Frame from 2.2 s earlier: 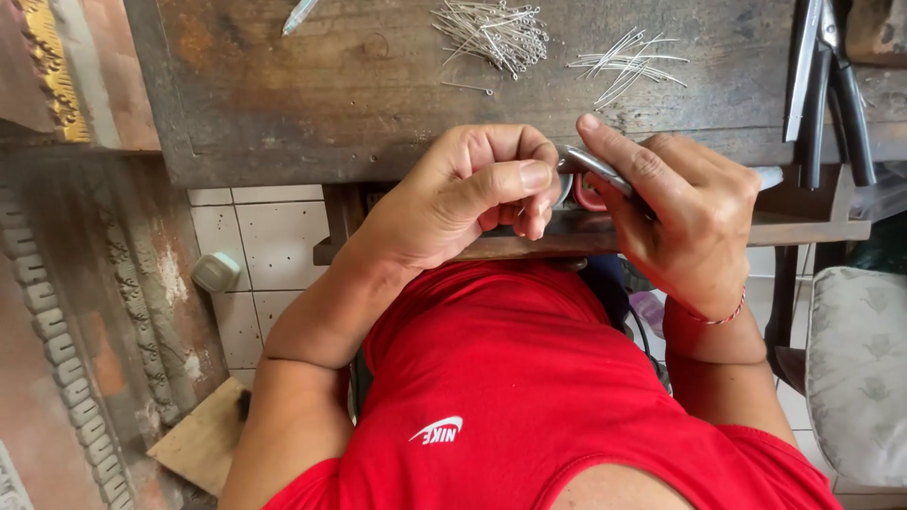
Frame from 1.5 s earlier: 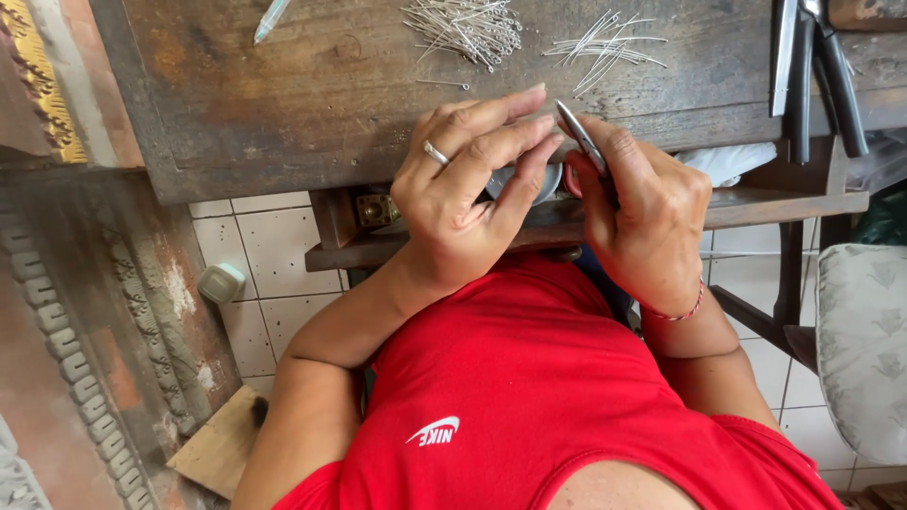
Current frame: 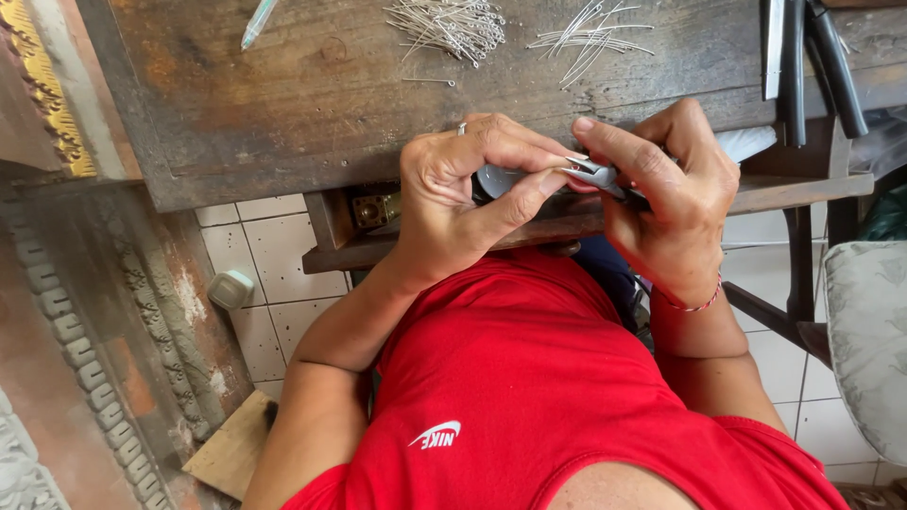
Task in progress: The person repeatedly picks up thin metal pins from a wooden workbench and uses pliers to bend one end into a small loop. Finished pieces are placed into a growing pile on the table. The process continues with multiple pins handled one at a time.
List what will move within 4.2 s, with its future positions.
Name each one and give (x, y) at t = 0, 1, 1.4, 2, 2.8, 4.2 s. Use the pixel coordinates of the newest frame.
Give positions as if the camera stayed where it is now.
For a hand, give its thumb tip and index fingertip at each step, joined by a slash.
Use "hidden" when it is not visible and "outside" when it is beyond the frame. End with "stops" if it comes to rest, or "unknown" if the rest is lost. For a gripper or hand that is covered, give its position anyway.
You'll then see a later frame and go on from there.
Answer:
small metal pliers: (612, 181) (606, 176) (602, 174) (646, 151) (665, 174) (664, 172)
thin silver pin: (564, 164) (557, 155) (554, 151) (421, 71) hidden hidden
left hand: (560, 175)/(561, 171) (554, 151)/(560, 148) (543, 146)/(536, 148) (454, 106)/(413, 58) outside (583, 37)/(553, 48)
right hand: (612, 154)/(586, 122) (578, 174)/(584, 157) (583, 177)/(572, 156) (624, 142)/(612, 121) (624, 157)/(621, 149) (624, 162)/(610, 153)

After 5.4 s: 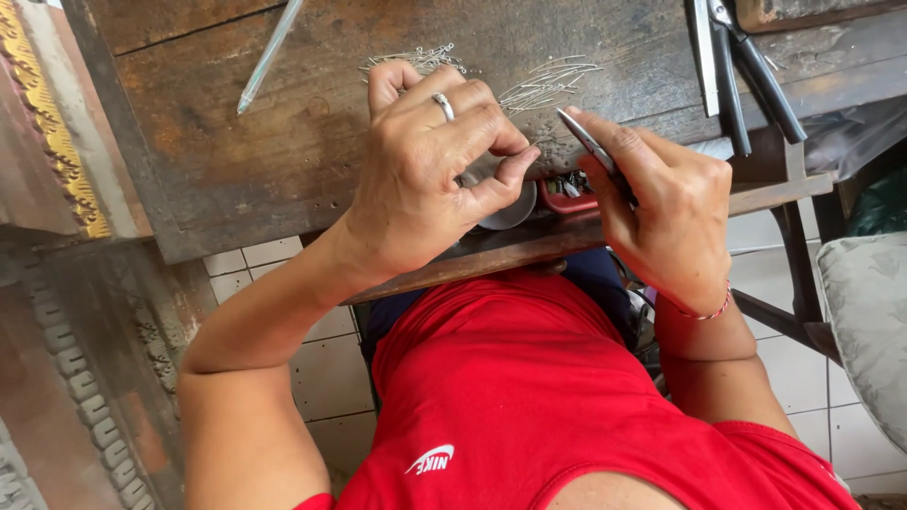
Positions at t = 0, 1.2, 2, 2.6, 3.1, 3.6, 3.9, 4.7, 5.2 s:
small metal pliers: (601, 156) (576, 178) (567, 209) (573, 208) (580, 192) (589, 193) (595, 208) (599, 215) (597, 191)
thin silver pin: (536, 143) hidden (499, 168) (503, 163) (511, 157) (546, 155) (560, 174) (561, 191) (560, 163)
left hand: (528, 135)/(504, 165) (538, 156)/(533, 152) (517, 169)/(519, 173) (529, 166)/(521, 169) (524, 156)/(517, 166) (543, 168)/(533, 181) (550, 183)/(543, 186) (557, 199)/(547, 205) (551, 178)/(553, 167)
right hand: (585, 147)/(574, 111) (569, 178)/(550, 164) (552, 231)/(526, 250) (561, 232)/(544, 254) (558, 214)/(533, 163) (567, 194)/(561, 184) (567, 208)/(557, 207) (571, 217)/(583, 224) (570, 202)/(557, 194)

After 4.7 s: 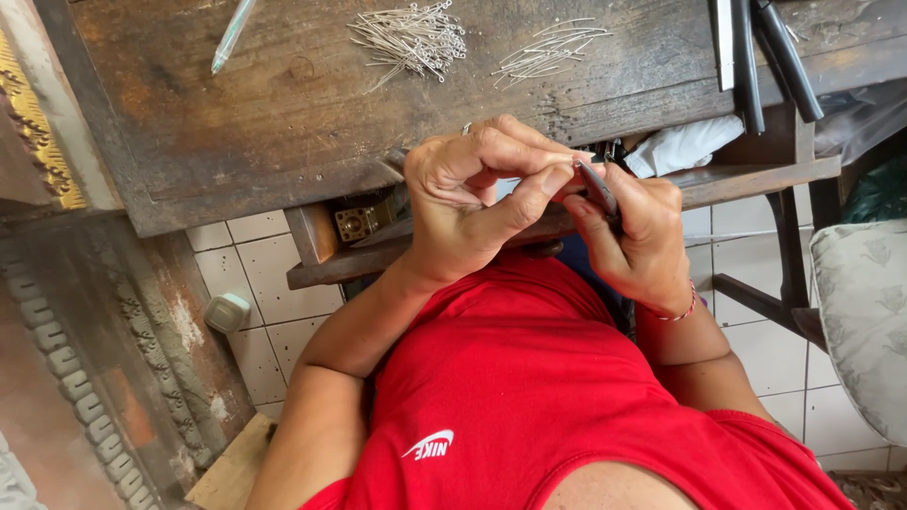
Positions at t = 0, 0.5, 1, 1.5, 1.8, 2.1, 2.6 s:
small metal pliers: (602, 193) (603, 167) (593, 167) (618, 169) (607, 169) (609, 190) (594, 223)
thin silver pin: (568, 164) (568, 133) (557, 132) (568, 156) (567, 149) (471, 118) hidden
left hand: (564, 172)/(553, 180) (557, 150)/(560, 138) (551, 154)/(554, 150) (554, 163)/(560, 163) (558, 161)/(562, 157) (466, 123)/(466, 119) (405, 80)/outside
right hand: (574, 195)/(585, 202) (573, 178)/(559, 170) (583, 169)/(566, 152) (602, 148)/(588, 112) (596, 152)/(571, 129) (625, 185)/(589, 137) (583, 200)/(585, 176)

